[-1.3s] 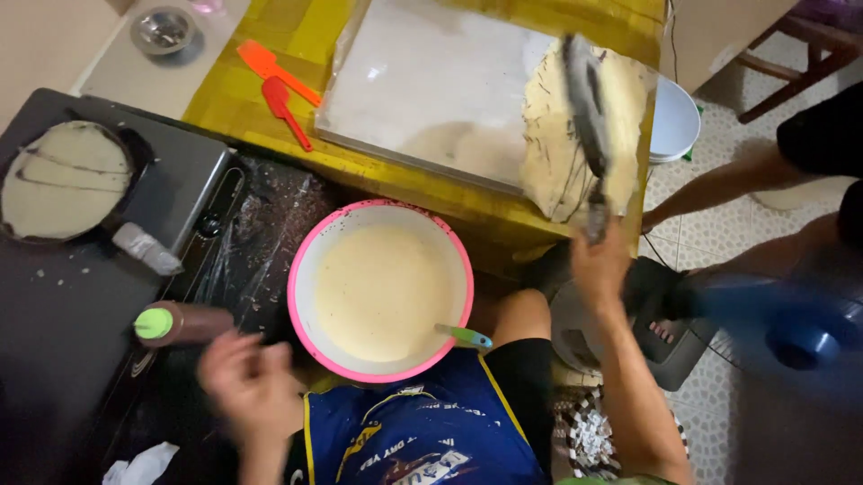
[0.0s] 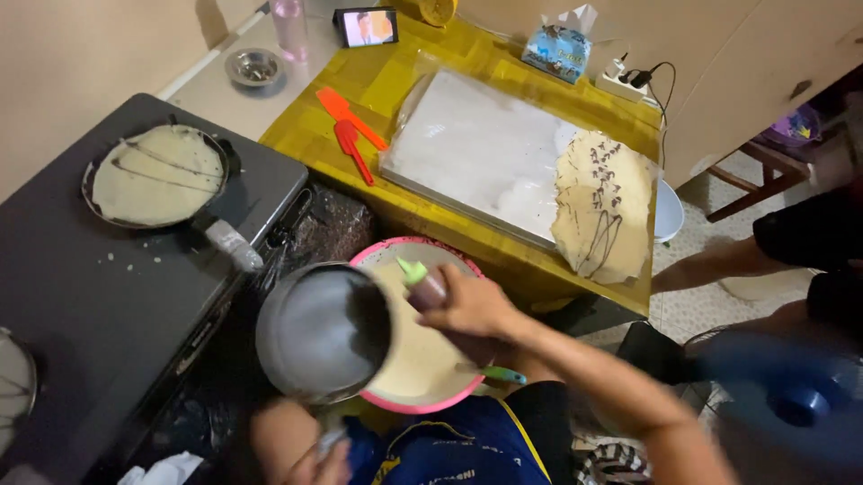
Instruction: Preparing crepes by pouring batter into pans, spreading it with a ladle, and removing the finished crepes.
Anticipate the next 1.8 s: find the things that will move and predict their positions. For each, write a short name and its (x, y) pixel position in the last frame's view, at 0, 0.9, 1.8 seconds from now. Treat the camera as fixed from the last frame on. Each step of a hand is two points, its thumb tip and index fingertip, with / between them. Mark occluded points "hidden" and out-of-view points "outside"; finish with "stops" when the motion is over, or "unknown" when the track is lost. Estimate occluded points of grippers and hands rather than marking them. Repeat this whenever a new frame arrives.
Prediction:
black frying pan with wrapped handle: (325, 333) (433, 287) (270, 276)
chocolate sauce squeeze bottle with green cap: (442, 304) (523, 307) (198, 340)
left hand: (367, 438)/(369, 446) (411, 392)/(410, 408) (307, 404)/(296, 415)
right hand: (416, 322)/(437, 274) (494, 311)/(523, 271) (429, 363)/(432, 354)

